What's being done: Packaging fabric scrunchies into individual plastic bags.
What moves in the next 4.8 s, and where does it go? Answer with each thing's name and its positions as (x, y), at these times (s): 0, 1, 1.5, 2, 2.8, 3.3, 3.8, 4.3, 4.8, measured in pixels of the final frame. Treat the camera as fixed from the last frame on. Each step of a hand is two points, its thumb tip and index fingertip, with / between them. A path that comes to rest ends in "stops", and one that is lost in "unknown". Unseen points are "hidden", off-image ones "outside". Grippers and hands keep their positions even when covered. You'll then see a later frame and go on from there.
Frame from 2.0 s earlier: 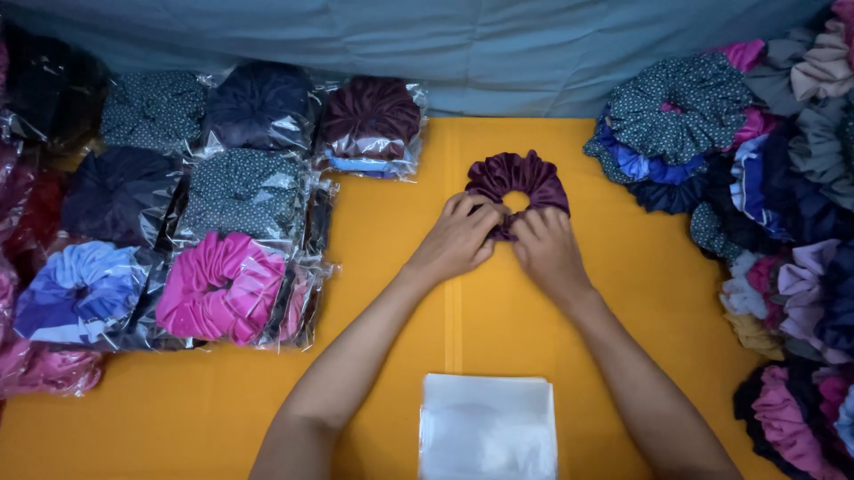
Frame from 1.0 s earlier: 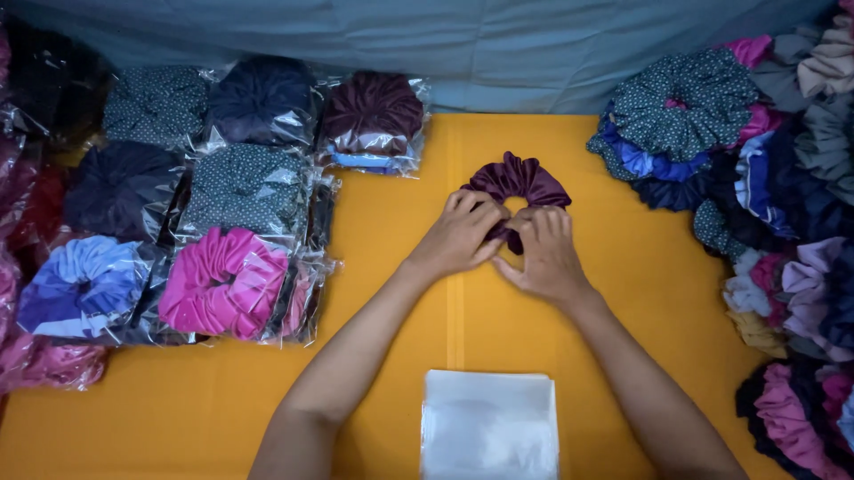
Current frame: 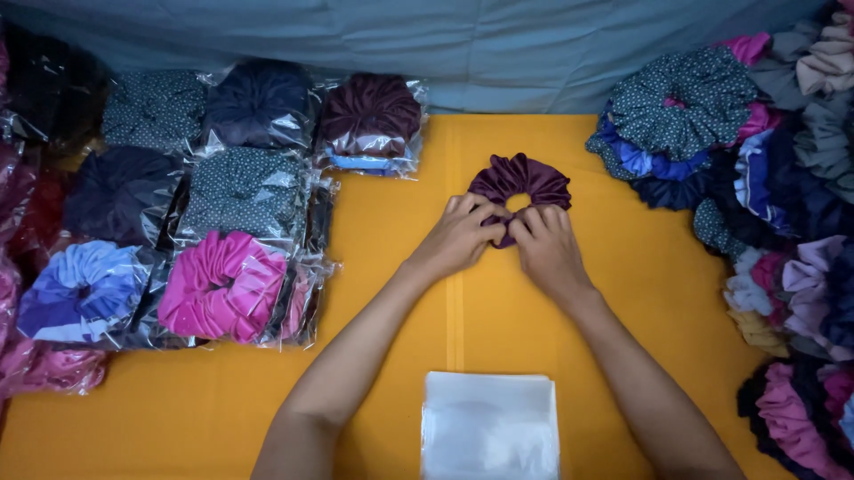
left hand: (489, 237)/(494, 242) (489, 240)/(495, 221) (494, 244)/(497, 220) (493, 238)/(498, 223) (477, 236)/(489, 217) (485, 227)/(484, 222) (480, 232)/(494, 224) (485, 233)/(490, 241) (480, 238)/(499, 229)
right hand: (521, 232)/(518, 233) (520, 239)/(516, 230) (508, 240)/(503, 220) (508, 248)/(523, 228) (505, 250)/(504, 230) (511, 253)/(514, 226) (512, 242)/(524, 240) (532, 243)/(526, 239) (510, 243)/(526, 237)

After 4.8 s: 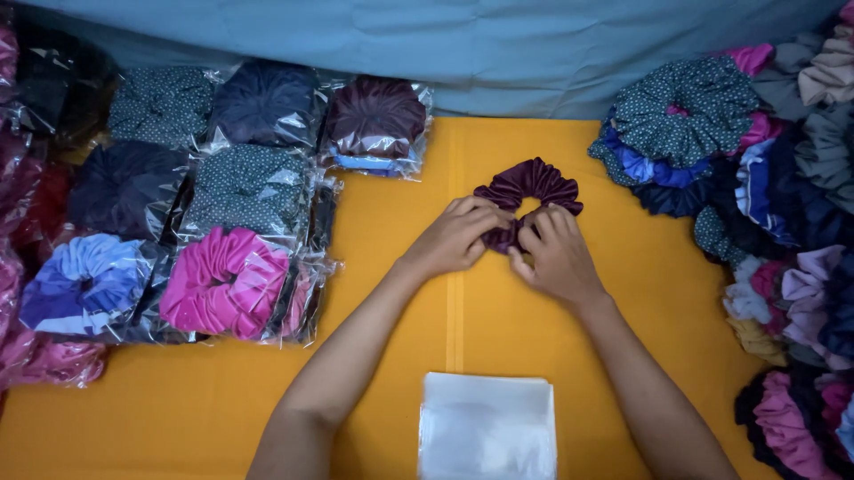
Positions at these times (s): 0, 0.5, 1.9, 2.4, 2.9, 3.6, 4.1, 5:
left hand: (481, 239)/(500, 230) (495, 230)/(492, 222) (493, 226)/(498, 209) (489, 228)/(490, 214) (475, 223)/(491, 219) (498, 239)/(496, 225) (498, 237)/(502, 229) (493, 224)/(489, 218)
right hand: (511, 244)/(526, 239) (522, 243)/(517, 243) (519, 254)/(519, 247) (528, 240)/(533, 239) (527, 246)/(531, 236) (530, 243)/(525, 245) (518, 244)/(517, 225) (501, 390)/(499, 366)

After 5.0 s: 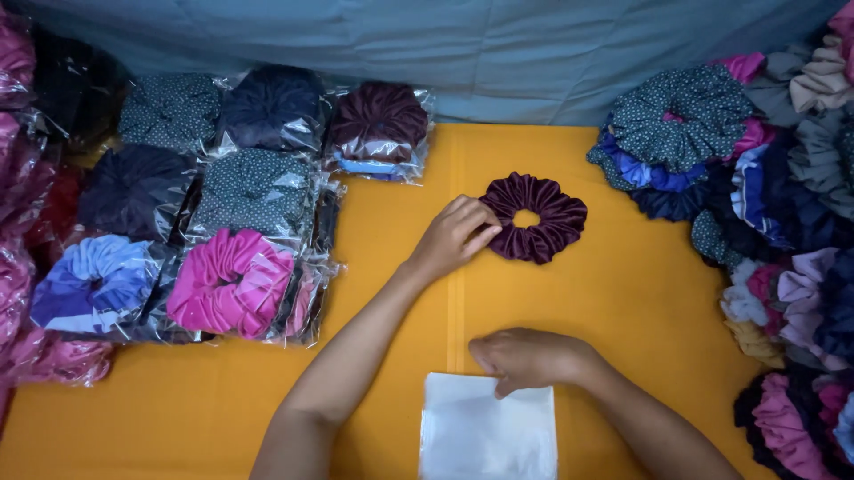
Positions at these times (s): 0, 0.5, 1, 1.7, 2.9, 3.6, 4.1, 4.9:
maroon satin scrunchie: (531, 217) (529, 216) (523, 217) (545, 230) (598, 256) (533, 290) (526, 293) (522, 295)
clear plastic bag: (487, 428) (488, 407) (509, 292) (491, 222) (516, 211) stops
left hand: (496, 230)/(491, 224) (491, 221)/(488, 222) (456, 208)/(480, 186) (456, 201)/(448, 170) (499, 249)/(504, 231) (499, 257)/(496, 243) (499, 252)/(495, 243) (492, 233)/(494, 234)
right hand: (503, 395)/(501, 371) (508, 366)/(512, 365) (541, 238)/(541, 234) (560, 224)/(560, 196) (612, 241)/(622, 212) (538, 276)/(535, 246) (530, 278)/(526, 248) (525, 281)/(521, 254)

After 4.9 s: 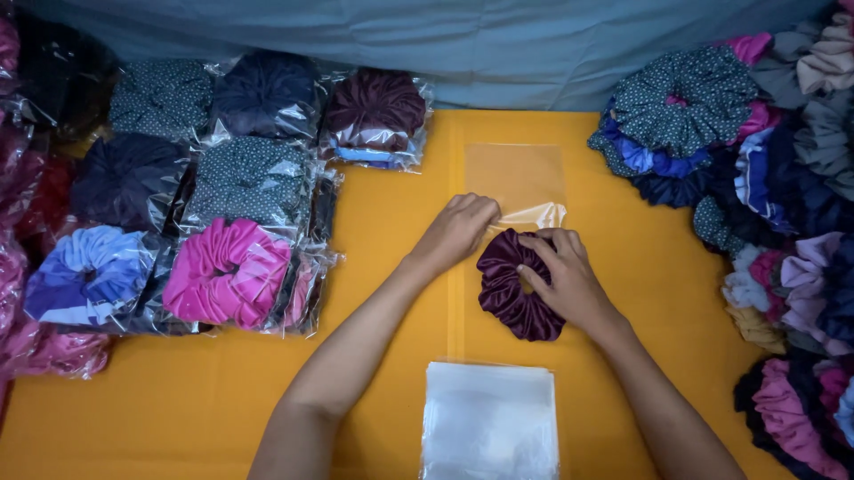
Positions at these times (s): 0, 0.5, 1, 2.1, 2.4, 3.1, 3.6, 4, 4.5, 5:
maroon satin scrunchie: (520, 284) (517, 280) (526, 252) (529, 218) (534, 217) (528, 190) (523, 195) stops
clear plastic bag: (515, 195) (518, 190) (517, 180) (530, 169) (532, 169) (523, 166) (520, 168) (522, 168) (515, 174) (520, 177)
left hand: (490, 220)/(492, 222) (496, 227)/(518, 212) (497, 233)/(528, 208) (484, 212)/(478, 192) (487, 216)/(483, 195) (481, 215)/(482, 189) (496, 213)/(492, 175) (484, 212)/(491, 182) (482, 204)/(472, 191) (494, 213)/(475, 187)
right hand: (523, 269)/(520, 242) (522, 264)/(520, 231) (530, 238)/(564, 212) (537, 206)/(566, 176) (510, 258)/(513, 221) (501, 215)/(508, 184) (554, 212)/(571, 184) (555, 209)/(565, 187) (555, 199)/(565, 185) (552, 208)/(564, 184)

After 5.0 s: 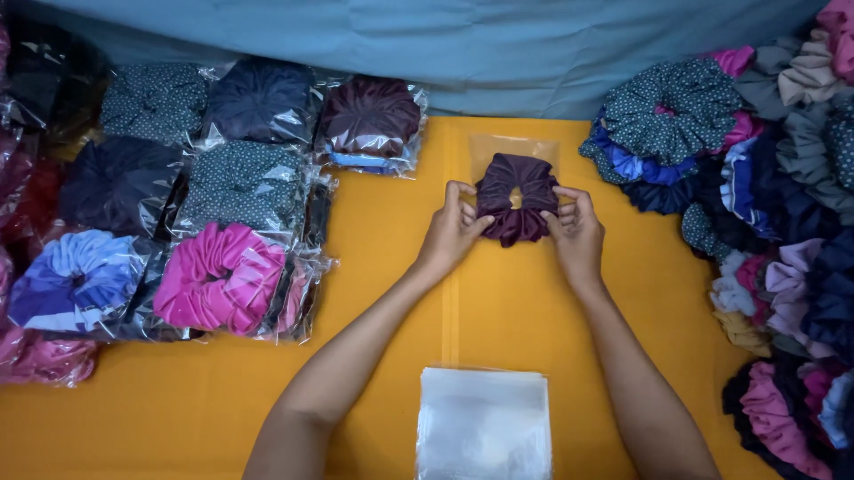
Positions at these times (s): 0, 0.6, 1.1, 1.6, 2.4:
clear plastic bag: (514, 184) (515, 187) (516, 187) (513, 187) (531, 195)
left hand: (489, 220)/(470, 194) (487, 215)/(474, 197) (487, 216)/(482, 192) (487, 218)/(483, 195) (497, 227)/(496, 204)
right hand: (545, 214)/(557, 191) (541, 216)/(555, 194) (518, 230)/(516, 229) (507, 217)/(493, 184) (519, 229)/(510, 189)

